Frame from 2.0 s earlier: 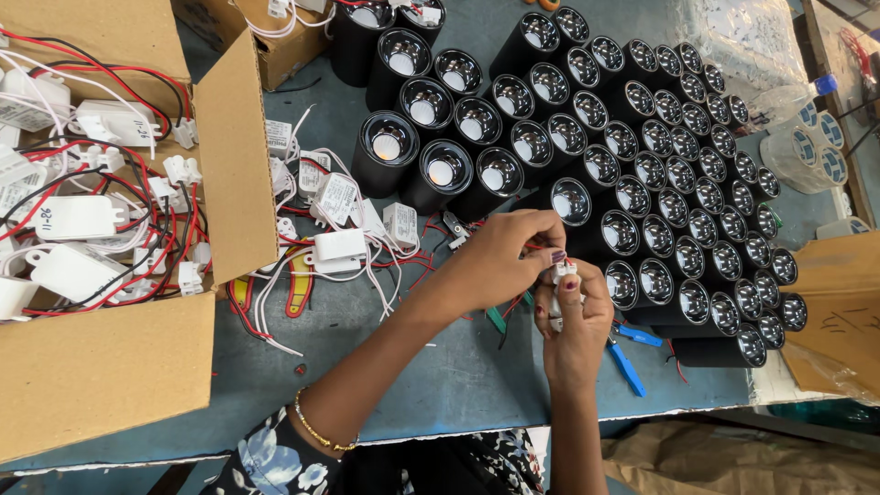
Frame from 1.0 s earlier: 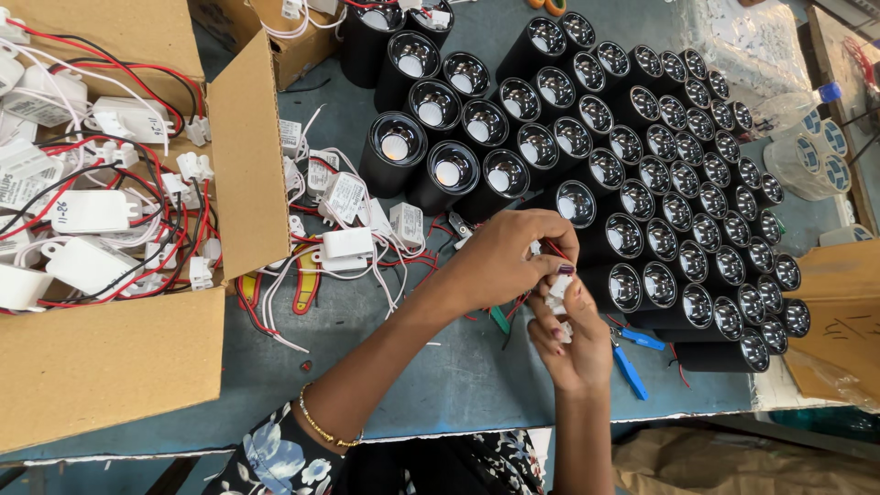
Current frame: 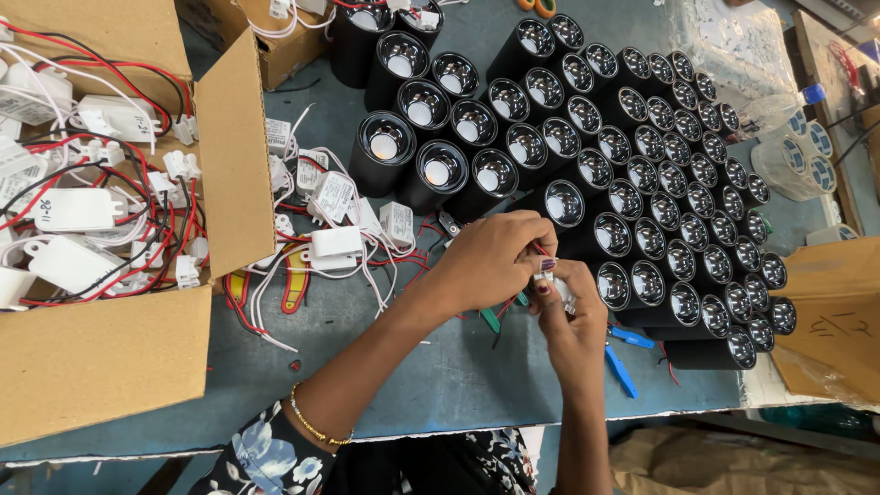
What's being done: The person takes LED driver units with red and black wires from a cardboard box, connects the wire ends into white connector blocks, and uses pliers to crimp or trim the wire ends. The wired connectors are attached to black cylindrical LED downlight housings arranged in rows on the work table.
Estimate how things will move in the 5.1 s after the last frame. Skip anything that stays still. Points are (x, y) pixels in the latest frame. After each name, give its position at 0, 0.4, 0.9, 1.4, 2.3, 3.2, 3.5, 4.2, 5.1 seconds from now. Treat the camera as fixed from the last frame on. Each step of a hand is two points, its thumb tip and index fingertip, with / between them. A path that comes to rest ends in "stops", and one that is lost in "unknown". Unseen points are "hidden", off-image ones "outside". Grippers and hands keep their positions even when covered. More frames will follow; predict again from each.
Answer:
bunch of white connector blocks: (555, 289) (554, 289) (548, 293) (551, 290) (590, 309) (586, 311) (551, 316) (546, 296) hidden
left hand: (539, 261)/(539, 258) (539, 265)/(540, 260) (545, 262)/(544, 256) (547, 255)/(546, 248) (510, 256)/(525, 251) (513, 265)/(532, 258) (519, 259)/(543, 259) (525, 271)/(521, 269) (534, 255)/(529, 251)
right hand: (542, 282)/(538, 269) (542, 285)/(537, 271) (560, 280)/(541, 268) (551, 278)/(540, 268) (607, 285)/(593, 278) (601, 286)/(589, 276) (558, 288)/(550, 277) (556, 273)/(541, 276) (564, 261)/(559, 238)

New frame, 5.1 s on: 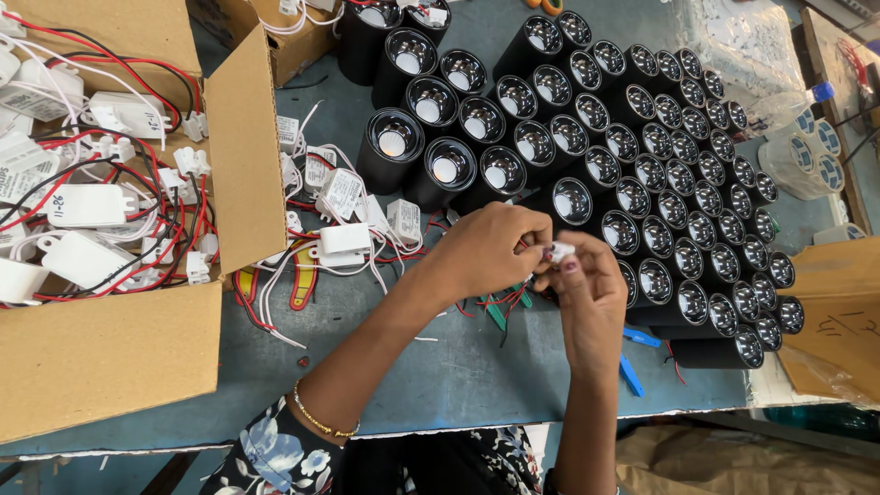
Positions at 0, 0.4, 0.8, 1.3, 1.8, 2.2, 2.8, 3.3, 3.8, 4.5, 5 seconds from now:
left hand: (540, 252)/(535, 249) (536, 252)/(534, 246) (547, 249)/(544, 244) (547, 238)/(542, 234) (532, 230)/(526, 225) (514, 230)/(520, 225) (542, 231)/(535, 234) (536, 251)/(532, 252) (543, 258)/(537, 247) (551, 246)/(545, 237) (556, 262)/(562, 240)
right hand: (571, 259)/(566, 236) (558, 266)/(552, 250) (573, 260)/(567, 245) (568, 263)/(565, 249) (559, 273)/(561, 241) (547, 279)/(540, 248) (548, 265)/(558, 247) (550, 268)/(554, 249) (560, 255)/(560, 246) (568, 255)/(566, 239) (576, 257)/(569, 241)

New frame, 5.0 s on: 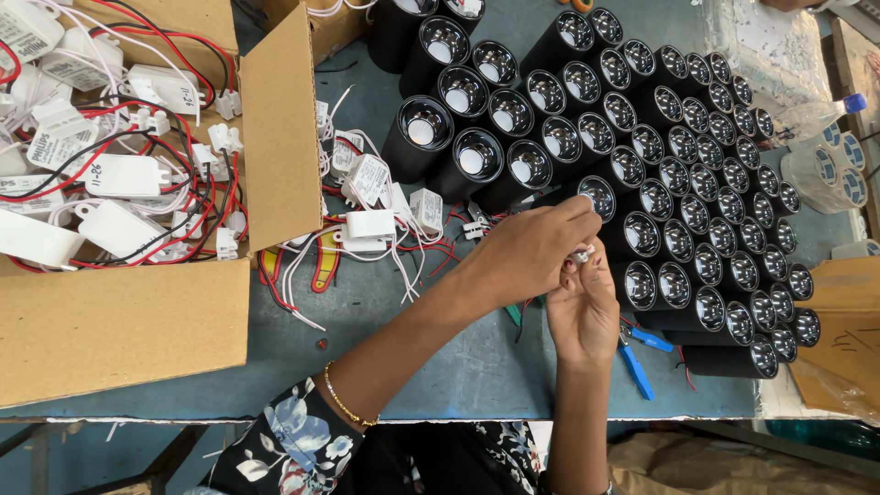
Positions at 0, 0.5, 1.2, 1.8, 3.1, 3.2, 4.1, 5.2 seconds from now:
white connector block: (583, 253) (585, 257) (589, 257) (557, 263) hidden hidden hidden hidden
white LED driver with wires: (370, 223) (370, 223) (370, 223) (370, 223) (370, 223) (370, 223) (353, 208) (456, 349)
left hand: (574, 261)/(582, 239) (585, 245)/(586, 242) (575, 246)/(567, 240) (560, 225)/(551, 218) (430, 263)/(450, 241) (391, 273)/(408, 246) (351, 223)/(355, 183) (418, 351)/(406, 321)
right hand: (594, 257)/(587, 241) (596, 261)/(588, 235) (590, 263)/(587, 245) (568, 253)/(571, 232) unknown

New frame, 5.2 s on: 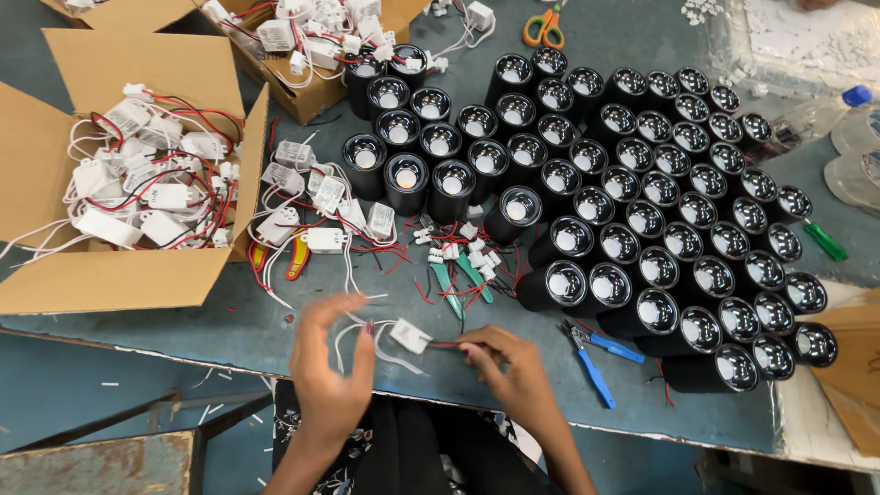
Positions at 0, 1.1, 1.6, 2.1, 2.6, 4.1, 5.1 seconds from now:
green-handled wire stripper pliers: (458, 272) (454, 268) (472, 271) (503, 251) (489, 272) (466, 284) (486, 297)
left hand: (363, 328)/(351, 302) (420, 309)/(417, 299) (421, 306)/(420, 297) (418, 305)/(418, 293) (409, 305)/(409, 295) (434, 307)/(429, 301) (434, 313)/(435, 306)
right hand: (467, 350)/(459, 344) (441, 298)/(462, 262) (485, 279)/(484, 259) (529, 281)/(513, 289) (467, 359)/(467, 331) (449, 298)/(489, 254) (494, 316)/(506, 278)

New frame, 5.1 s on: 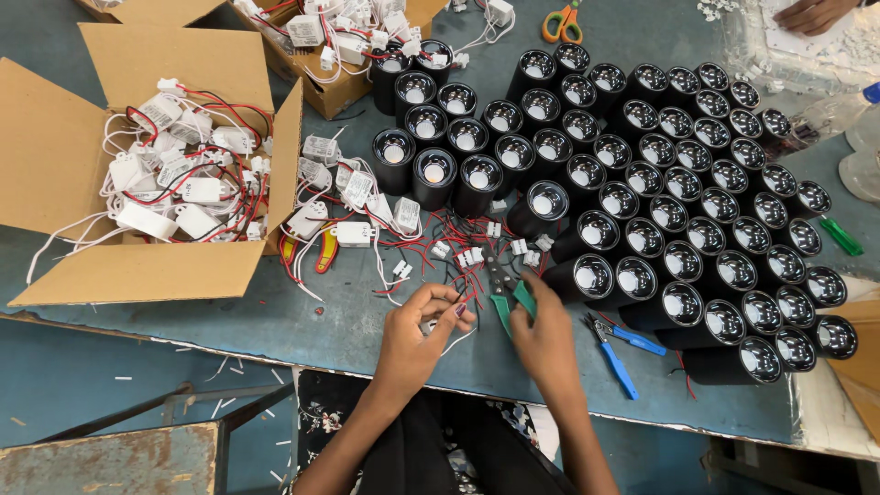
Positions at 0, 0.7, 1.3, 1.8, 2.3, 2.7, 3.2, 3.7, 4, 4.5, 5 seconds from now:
green-handled wire stripper pliers: (506, 292) (529, 312) (542, 322) (532, 343) (508, 353) (508, 356) stops
right hand: (514, 311)/(525, 273) (538, 325)/(534, 311) (519, 333)/(519, 340) (525, 338)/(521, 318) (490, 402)/(481, 320) (494, 388)/(478, 324) (506, 353)/(476, 328) (510, 375)/(481, 329) (496, 378)/(480, 333) (496, 378)/(485, 334) (505, 404)/(478, 334)

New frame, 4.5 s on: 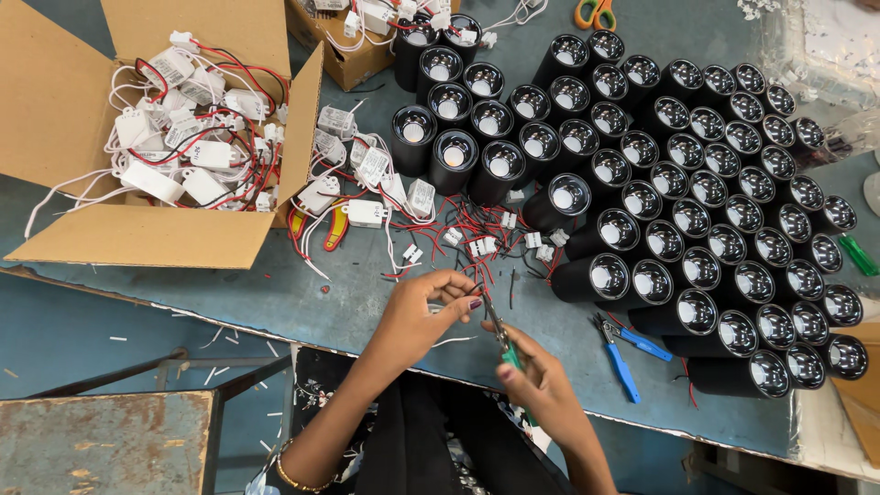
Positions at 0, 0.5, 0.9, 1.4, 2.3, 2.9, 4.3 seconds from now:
green-handled wire stripper pliers: (509, 355) (514, 356) (513, 357) (510, 357) (513, 362) (511, 364) (523, 372)
right hand: (497, 371)/(489, 326) (505, 398)/(481, 325) (508, 365)/(478, 329) (511, 380)/(482, 328) (515, 373)/(481, 335) (522, 386)/(481, 335) (497, 430)/(503, 326)

